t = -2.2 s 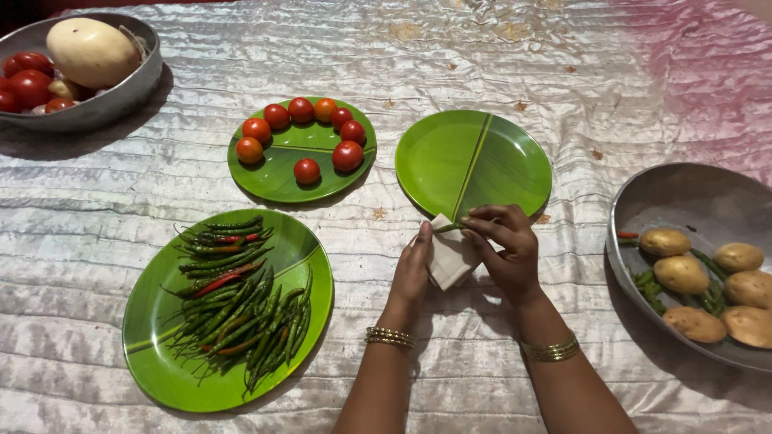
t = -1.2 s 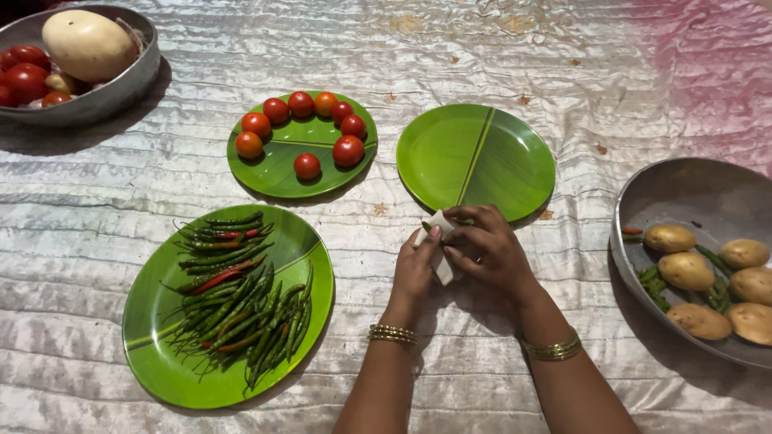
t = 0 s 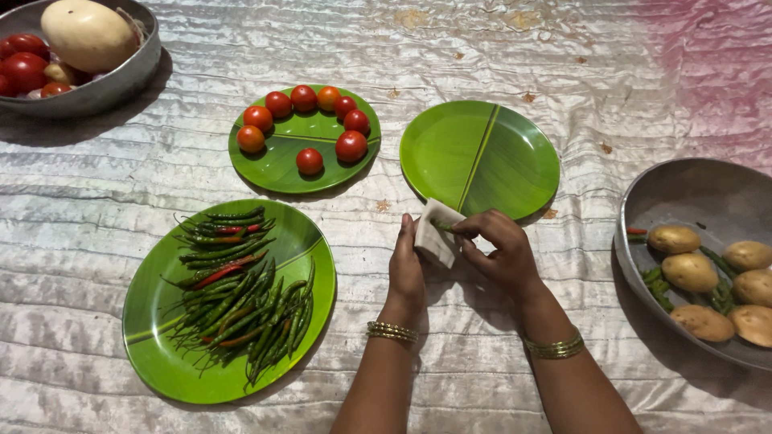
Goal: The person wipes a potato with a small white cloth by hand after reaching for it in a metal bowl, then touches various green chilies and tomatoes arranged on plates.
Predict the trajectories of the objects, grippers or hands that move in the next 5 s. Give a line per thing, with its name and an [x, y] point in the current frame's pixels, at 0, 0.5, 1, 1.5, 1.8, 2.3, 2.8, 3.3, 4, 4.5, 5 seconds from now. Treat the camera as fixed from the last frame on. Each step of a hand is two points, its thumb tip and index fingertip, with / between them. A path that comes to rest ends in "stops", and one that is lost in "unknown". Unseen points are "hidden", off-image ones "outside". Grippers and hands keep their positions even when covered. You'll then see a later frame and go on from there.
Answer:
small white cloth: [437, 233] [436, 228] [414, 224] [423, 220] [417, 216] [416, 217] [401, 236] [411, 239] [421, 242] [449, 234] [446, 222]
green chili: [444, 225] [447, 229] [450, 232] [314, 304] [301, 306] [288, 312] hidden hidden hidden hidden hidden
green chili: hidden hidden hidden hidden hidden hidden hidden hidden hidden [670, 190] [448, 214]
left hand: [405, 219]/[443, 218] [440, 226]/[447, 223] [400, 210]/[412, 207] [395, 204]/[409, 200] [389, 203]/[401, 200] [386, 202]/[397, 195] [375, 215]/[382, 208] [400, 220]/[420, 217] [412, 220]/[431, 218] [424, 217]/[434, 210] [405, 219]/[430, 206]
right hand: [461, 241]/[459, 228] [458, 245]/[455, 232] [468, 245]/[471, 241] [325, 342]/[318, 320] [322, 336]/[305, 317] [315, 338]/[298, 325] [734, 208]/[745, 203] [691, 256]/[689, 257] [656, 252]/[658, 258] [674, 208]/[682, 184] [463, 227]/[464, 218]

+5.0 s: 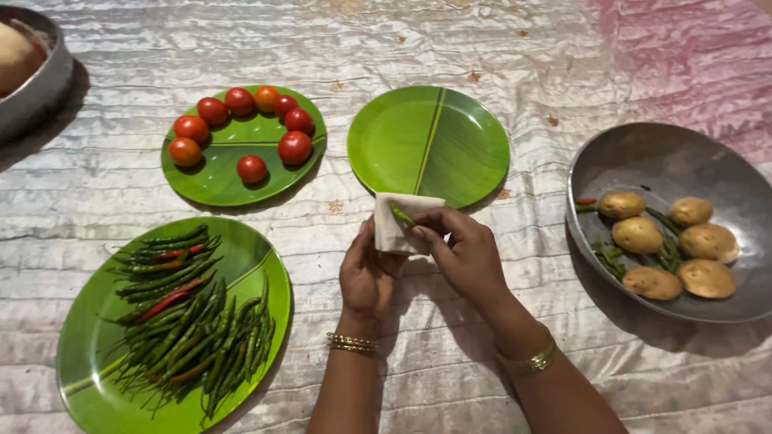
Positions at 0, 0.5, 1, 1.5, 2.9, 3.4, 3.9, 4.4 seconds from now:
small white cloth: [404, 224] [401, 224] [396, 227] [410, 230] [399, 228] [392, 234] [394, 241] [404, 255]
green chili: [403, 217] [398, 218] [394, 219] [397, 246] [398, 219] [399, 225] [403, 229] hidden
left hand: [361, 225]/[386, 208] [396, 232]/[404, 217] [392, 228]/[401, 220] [412, 241]/[413, 226] [401, 231]/[409, 218] [401, 232]/[403, 220] [408, 236]/[400, 229] [392, 230]/[389, 232]
right hand: [419, 230]/[420, 219] [414, 236]/[413, 224] [415, 239]/[409, 223] [419, 231]/[424, 228] [414, 237]/[414, 226] [416, 238]/[414, 227] [423, 237]/[415, 225] [429, 252]/[409, 232]

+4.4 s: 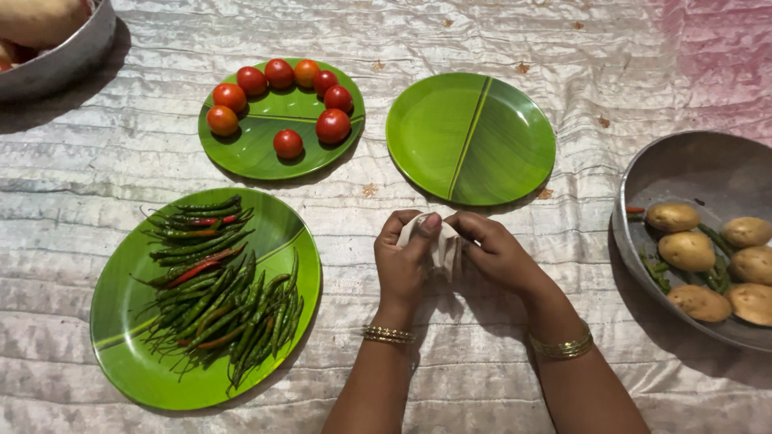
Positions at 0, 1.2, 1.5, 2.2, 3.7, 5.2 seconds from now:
small white cloth: [442, 245] [424, 222] [418, 222] [413, 224] [418, 284] [454, 396]
green chili: hidden [305, 336] [299, 323] [275, 346] hidden hidden
left hand: [432, 218]/[428, 220] [376, 213]/[392, 198] [370, 217]/[390, 200] [361, 216]/[385, 198] [401, 268]/[395, 252] outside/[400, 395]
right hand: [464, 243]/[445, 222] [337, 346]/[325, 335] [325, 342]/[317, 331] [310, 359]/[275, 335] [434, 312]/[450, 273] outside

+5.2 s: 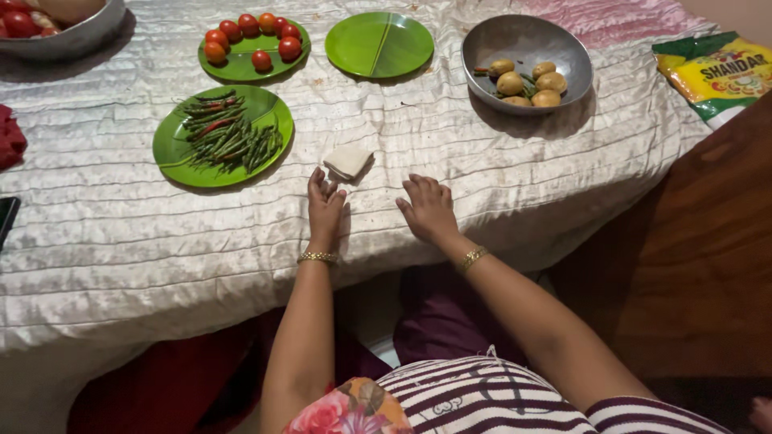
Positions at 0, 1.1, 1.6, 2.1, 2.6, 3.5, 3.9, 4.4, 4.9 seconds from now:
small white cloth: [347, 162] [345, 158] [351, 173] [357, 186] [346, 139] [356, 189] [376, 222] [336, 243] [321, 263]
left hand: [342, 192]/[318, 169] [343, 151]/[335, 141] [370, 212]/[361, 212] [351, 174]/[346, 178] [344, 132]/[345, 128] [349, 180]/[354, 174] [374, 214]/[358, 204] [330, 242]/[326, 237] [328, 264]/[310, 260]
right hand: [399, 202]/[406, 181] [409, 238]/[398, 222] [399, 234]/[391, 227] [396, 233]/[391, 229] [438, 169]/[437, 170] [481, 173]/[487, 182] [471, 179]/[475, 180] [478, 201]/[490, 190] [479, 202]/[492, 201]

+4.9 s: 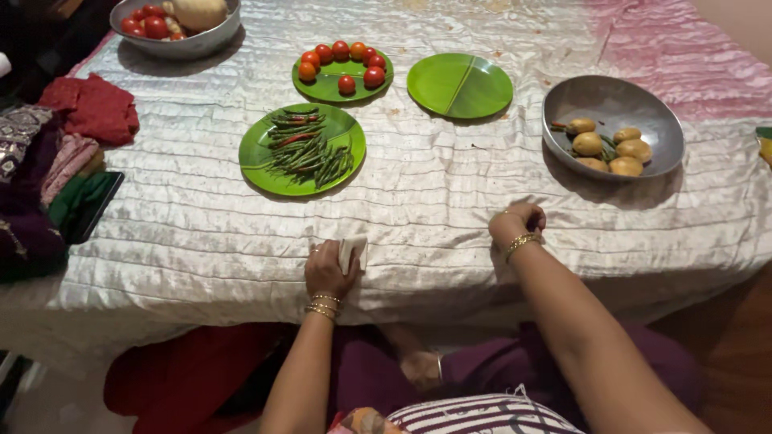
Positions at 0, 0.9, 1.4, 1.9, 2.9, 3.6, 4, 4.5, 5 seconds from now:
small white cloth: [351, 252] [353, 238] [354, 229] [354, 231] hidden [382, 210] [399, 196] [378, 186] [381, 197]
yellow-brown potato: [587, 145] [587, 145] [587, 145] [587, 145] [587, 145] [587, 145] [587, 145] [546, 196] [547, 201]
metal bowl of potatoes and chilies: [612, 127] [612, 127] [612, 127] [612, 127] [612, 127] [597, 127] [575, 157] [581, 178] [581, 178]
left hand: [356, 255]/[342, 247] [358, 241]/[343, 228] [359, 230]/[347, 225] [362, 233]/[340, 230] [342, 275]/[334, 270] [384, 216]/[369, 203] [404, 198]/[394, 190] [380, 187]/[369, 179] [377, 193]/[376, 195]
right hand: [518, 235]/[531, 236] [509, 212]/[519, 204] [510, 211]/[519, 202] [514, 242]/[517, 243] [495, 268]/[497, 274] [556, 171]/[576, 159] [543, 192]/[561, 203] [540, 191]/[556, 182] [539, 202]/[569, 181]

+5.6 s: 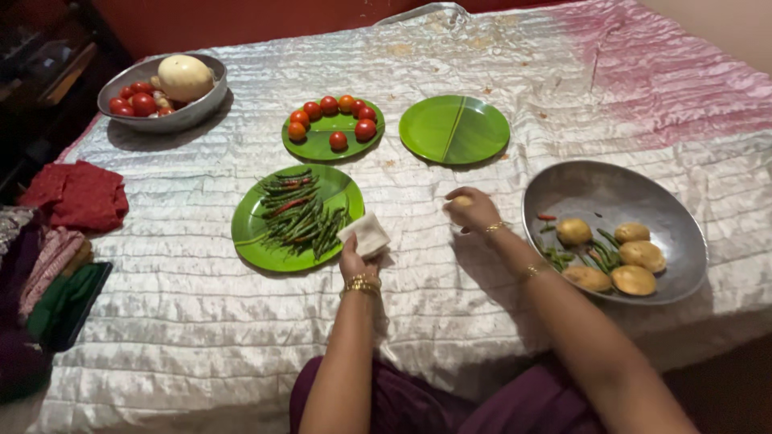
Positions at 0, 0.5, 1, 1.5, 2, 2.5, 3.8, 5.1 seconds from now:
small white cloth: [365, 235] [351, 237] [343, 247] [364, 251] [471, 266] [477, 266] [481, 270] [509, 236]
yellow-brown potato: [461, 205] [469, 219] [479, 236] [492, 258] hidden hidden [483, 256] [474, 254]
empty green leaf-pattern plate: [454, 129] [457, 135] [451, 191] [461, 220] stops
left hand: [351, 235]/[359, 230] [337, 240]/[343, 235] [326, 251]/[335, 246] [352, 262]/[351, 255] [482, 291]/[472, 247] [490, 296]/[466, 246] [487, 293]/[453, 245] [470, 289]/[445, 252]
right hand: [447, 202]/[449, 197] [431, 195]/[444, 178] [441, 269]/[446, 243] [454, 267]/[443, 255] [494, 247]/[459, 247] [476, 254]/[465, 243] [490, 251]/[474, 248] [530, 217]/[518, 215]

